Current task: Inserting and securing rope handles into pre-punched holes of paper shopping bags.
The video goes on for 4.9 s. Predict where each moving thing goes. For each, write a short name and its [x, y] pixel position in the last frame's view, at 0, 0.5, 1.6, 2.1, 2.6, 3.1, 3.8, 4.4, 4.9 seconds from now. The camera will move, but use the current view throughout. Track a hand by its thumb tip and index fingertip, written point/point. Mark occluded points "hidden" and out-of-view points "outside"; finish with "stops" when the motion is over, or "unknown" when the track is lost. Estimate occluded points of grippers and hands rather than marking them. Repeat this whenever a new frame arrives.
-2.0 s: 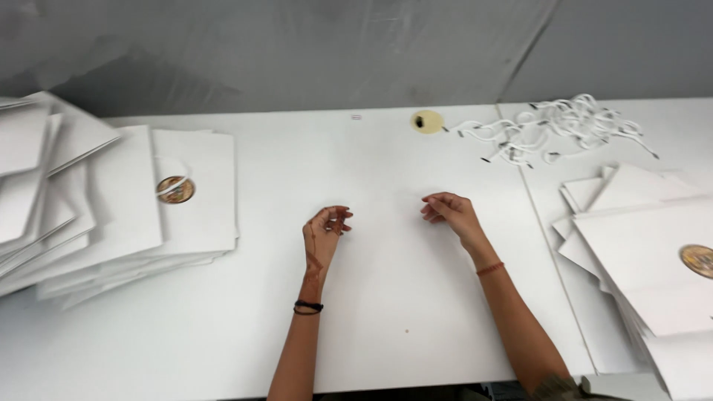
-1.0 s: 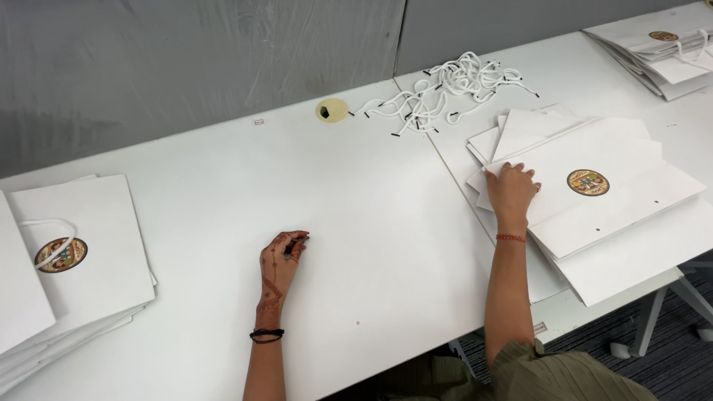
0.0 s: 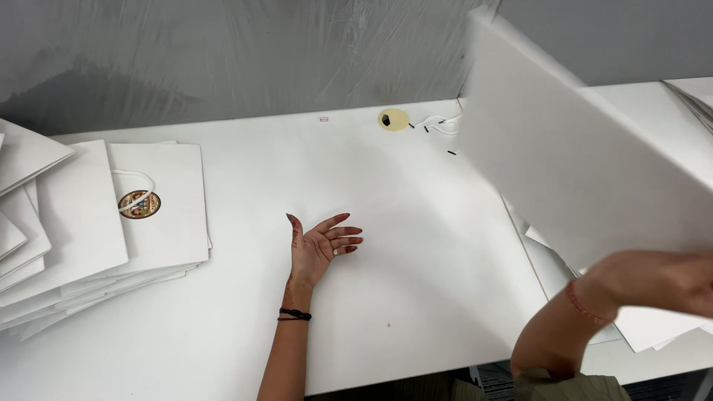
white paper bag with round logo: [579, 167] [399, 212] [379, 233] [371, 237] [367, 239] [370, 240] [365, 243] [365, 249] [364, 258]
white rope handle with black tips: hidden hidden hidden [482, 124] [529, 70] [418, 182] [416, 222] [424, 241] [393, 249]
left hand: [290, 213]/[348, 218] [295, 220]/[308, 202] [353, 238]/[326, 206] [356, 244]/[326, 200] [355, 245]/[329, 213] [354, 242]/[334, 212] [344, 236]/[333, 213] [340, 232]/[336, 219] [341, 232]/[339, 224]
right hand: outside/[711, 249] [557, 174]/[501, 205] [452, 169]/[455, 157] [457, 150]/[463, 153] [582, 27]/[580, 41] [379, 196]/[375, 191] [338, 222]/[336, 219] [338, 227]/[337, 208] [348, 234]/[335, 214]

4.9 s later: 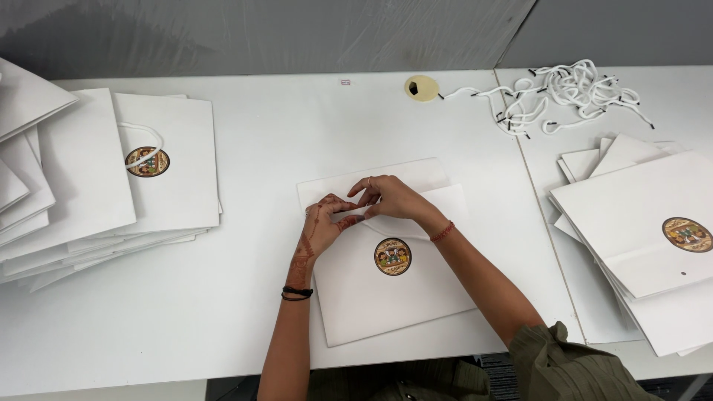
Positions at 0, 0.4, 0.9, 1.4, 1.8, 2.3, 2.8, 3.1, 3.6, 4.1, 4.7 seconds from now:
white rope handle with black tips: [410, 237] [410, 245] [410, 248] [403, 249] [376, 248] [409, 266] [492, 271] [459, 257] [421, 255] [420, 247] [420, 248]
left hand: [357, 216]/[356, 207] [357, 217]/[354, 211] [359, 216]/[356, 209] [348, 211]/[353, 208] [346, 211]/[353, 208] [348, 212]/[353, 209] [349, 211]/[353, 209] [350, 211]/[354, 209] [387, 206]/[375, 202] [408, 213]/[404, 201] [410, 213]/[409, 205]
right hand: [365, 219]/[352, 196] [364, 205]/[352, 202] [361, 209]/[357, 209] [355, 213]/[370, 213] [356, 252]/[361, 252] [450, 303]/[452, 300] [643, 329]/[645, 328] [575, 297]/[568, 281] [442, 222]/[439, 216] [426, 205]/[424, 198] [420, 215]/[422, 196]

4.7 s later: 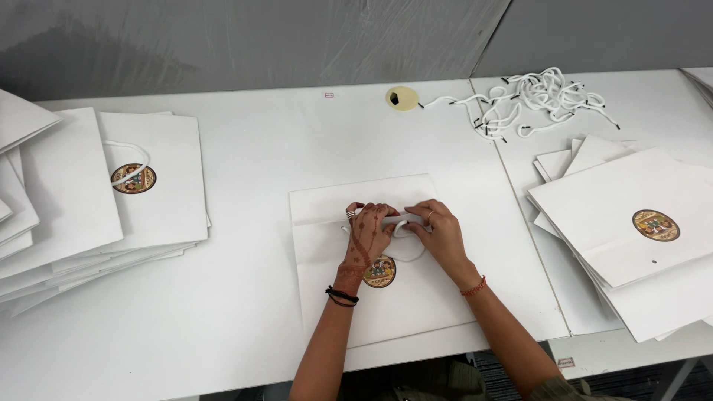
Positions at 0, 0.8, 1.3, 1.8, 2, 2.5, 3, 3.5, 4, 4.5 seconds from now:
white paper bag with round logo: [381, 262] [380, 277] [383, 279] [386, 280] [386, 279] [389, 275] [389, 271] [381, 172] [399, 208] [397, 217]
white rope handle with black tips: [409, 260] [398, 270] [400, 270] [403, 271] [403, 270] [401, 270] [401, 277] [391, 233] [398, 282] [405, 306]
left hand: [397, 224]/[396, 217] [386, 223]/[396, 223] [389, 221]/[394, 222] [382, 220]/[390, 217] [396, 217]/[395, 213] [384, 223]/[396, 215] [396, 224]/[400, 222] [330, 193]/[321, 188] [344, 228]/[327, 223] [330, 250]/[327, 231]
right hand: [407, 226]/[408, 207] [407, 233]/[402, 223] [405, 232]/[406, 219] [410, 230]/[409, 220] [409, 228]/[409, 217] [418, 226]/[415, 224] [419, 227]/[427, 216] [455, 188]/[462, 195] [469, 229]/[478, 236] [470, 252]/[481, 254]

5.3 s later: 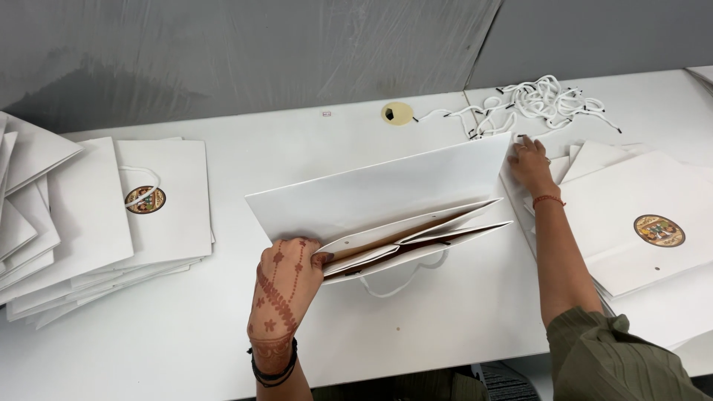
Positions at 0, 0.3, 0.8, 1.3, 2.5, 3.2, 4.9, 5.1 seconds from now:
white paper bag with round logo: [384, 212] [380, 209] [376, 204] [378, 196] [379, 190] [376, 191] [380, 199] [378, 197]
white rope handle with black tips: [396, 291] [393, 288] [394, 284] [392, 279] [383, 283] [393, 273] [390, 279] [390, 278]
white rope handle with black tips: [550, 131] [552, 137] [543, 132] [508, 195] [382, 271] [384, 258] hidden hidden
left hand: [317, 253]/[322, 254] [317, 251]/[318, 255] [317, 248]/[320, 239] [320, 237]/[322, 234] [323, 235]/[335, 224] [320, 243]/[340, 223] [318, 245]/[335, 233] [320, 243]/[336, 230]
right hand: [512, 159]/[515, 146] [515, 158]/[518, 150] [535, 133]/[531, 127] [483, 181]/[483, 170] [357, 235]/[356, 232] [362, 217]/[359, 218] unknown

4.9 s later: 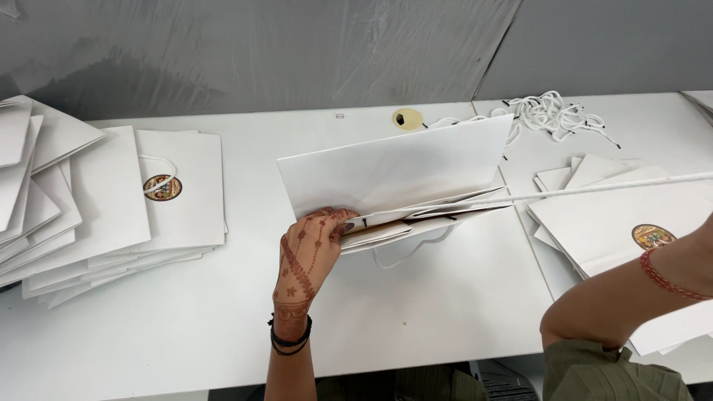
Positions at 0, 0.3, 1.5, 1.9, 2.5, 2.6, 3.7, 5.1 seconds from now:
white paper bag with round logo: [396, 184] [394, 182] [398, 203] [398, 211] [397, 208] [396, 207] [388, 183] [388, 181]
white rope handle with black tips: [401, 260] [401, 259] [392, 279] [396, 293] [395, 287] [395, 287] [392, 261] [393, 259]
white rope handle with black tips: hidden hidden [414, 280] [419, 290] [418, 288] [417, 288] [409, 256] [412, 246]
left hand: [334, 224]/[351, 214] [336, 222]/[352, 211] [328, 251]/[352, 232] [334, 257]/[344, 246] [331, 259]/[347, 246] [330, 258]/[346, 246] [331, 225]/[338, 217] [334, 221]/[337, 215]

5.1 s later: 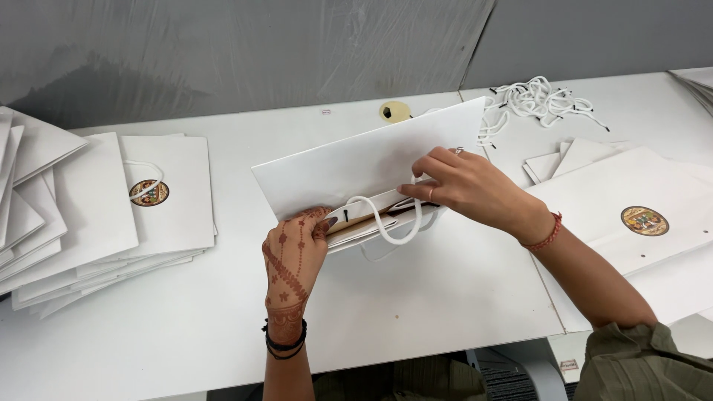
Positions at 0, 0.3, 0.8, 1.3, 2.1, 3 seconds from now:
white paper bag with round logo: [373, 178] [373, 178] [368, 176] [367, 180] [338, 177] outside
white rope handle with black tips: [382, 256] [386, 258] [382, 250] [362, 249] [390, 225] outside
white rope handle with black tips: [399, 242] [401, 222] [407, 269] [386, 240] [440, 183] outside
left hand: [321, 221]/[324, 215] [319, 224]/[327, 215] [321, 216]/[322, 213] [313, 232]/[268, 217] [278, 239]/[267, 225] outside
right hand: [423, 193]/[404, 189] [427, 172]/[419, 170] [414, 286]/[410, 269] [369, 259]/[377, 251] [484, 173]/[492, 190] [415, 190]/[412, 191]

